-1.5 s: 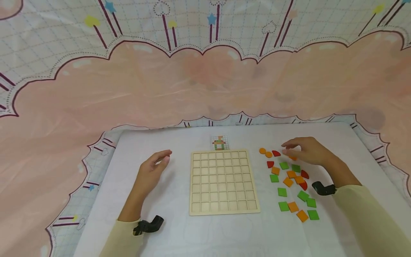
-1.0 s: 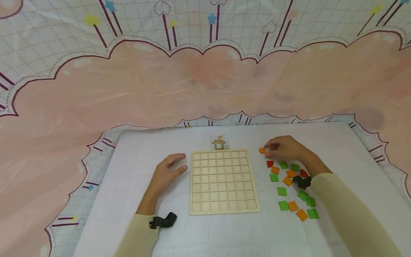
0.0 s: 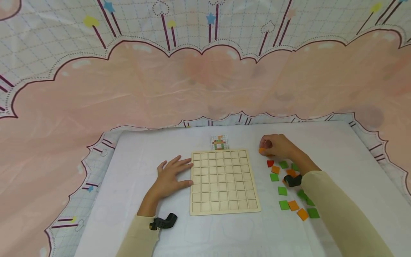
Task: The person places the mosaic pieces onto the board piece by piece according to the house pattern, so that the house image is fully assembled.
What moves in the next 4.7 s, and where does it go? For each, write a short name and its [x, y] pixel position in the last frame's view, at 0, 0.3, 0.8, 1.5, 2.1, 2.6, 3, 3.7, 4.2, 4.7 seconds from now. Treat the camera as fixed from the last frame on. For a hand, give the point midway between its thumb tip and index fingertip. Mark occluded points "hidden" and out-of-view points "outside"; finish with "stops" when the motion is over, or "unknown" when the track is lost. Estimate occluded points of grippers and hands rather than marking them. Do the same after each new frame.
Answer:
orange round piece: [262, 151] [255, 149] [239, 150] [227, 154] stops
right hand: [256, 150] [249, 149] [234, 149] [223, 152] [223, 154] [223, 154] [230, 153] [259, 151] [263, 154] [263, 154]

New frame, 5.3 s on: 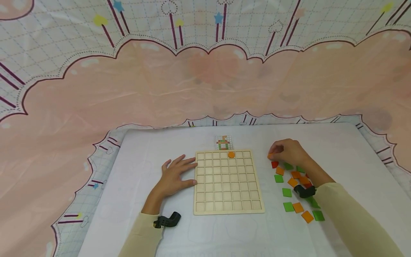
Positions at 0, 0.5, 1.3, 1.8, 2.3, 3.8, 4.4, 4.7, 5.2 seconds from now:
orange round piece: [270, 156] [257, 154] [229, 153] [224, 155] stops
right hand: [265, 156] [253, 152] [225, 152] [220, 153] [220, 154] [257, 158] [275, 167] [275, 169] [274, 173]

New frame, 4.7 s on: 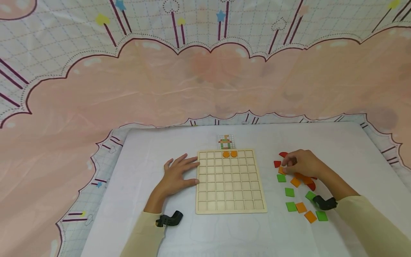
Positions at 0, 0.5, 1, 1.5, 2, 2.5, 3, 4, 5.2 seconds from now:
orange square piece: [283, 171] [282, 172] [275, 170] [263, 162] [252, 157] [242, 159] [232, 160] [227, 162] [226, 162]
right hand: [277, 169] [276, 173] [273, 169] [258, 160] [247, 155] [238, 156] [229, 157] [223, 160] [226, 159]

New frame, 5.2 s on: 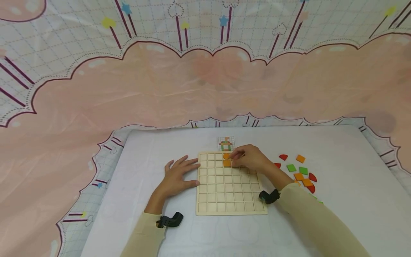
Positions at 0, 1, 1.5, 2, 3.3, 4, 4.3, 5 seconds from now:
red quarter-circle piece: [283, 157] [283, 157] [283, 157] [283, 157] [284, 156] [262, 156] [250, 162] [237, 167]
right hand: [226, 161] [272, 156] [285, 157] [291, 158] [279, 157] [256, 157] [245, 161] [232, 166]

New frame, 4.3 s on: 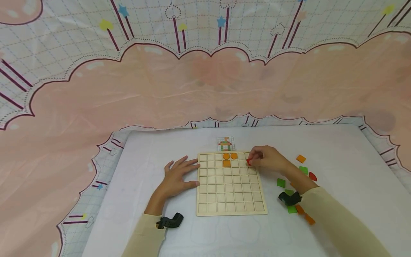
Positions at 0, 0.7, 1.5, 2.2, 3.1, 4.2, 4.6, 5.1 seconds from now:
red quarter-circle piece: [249, 162] [236, 167] [235, 171] stops
green square piece: [291, 168] [291, 168] [291, 168] [291, 168] [291, 168] [290, 167] [273, 164] [251, 164]
right hand: [245, 161] [232, 166] [229, 170] [232, 173] [274, 165] [284, 166] [269, 163] [246, 162]

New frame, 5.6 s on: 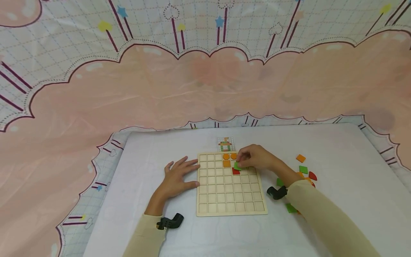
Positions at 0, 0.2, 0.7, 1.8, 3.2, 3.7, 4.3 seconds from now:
green square piece: [238, 166] [234, 166] [229, 169] stops
right hand: [232, 164] [230, 165] [225, 167] [223, 170] [260, 174] [271, 182] [273, 183]

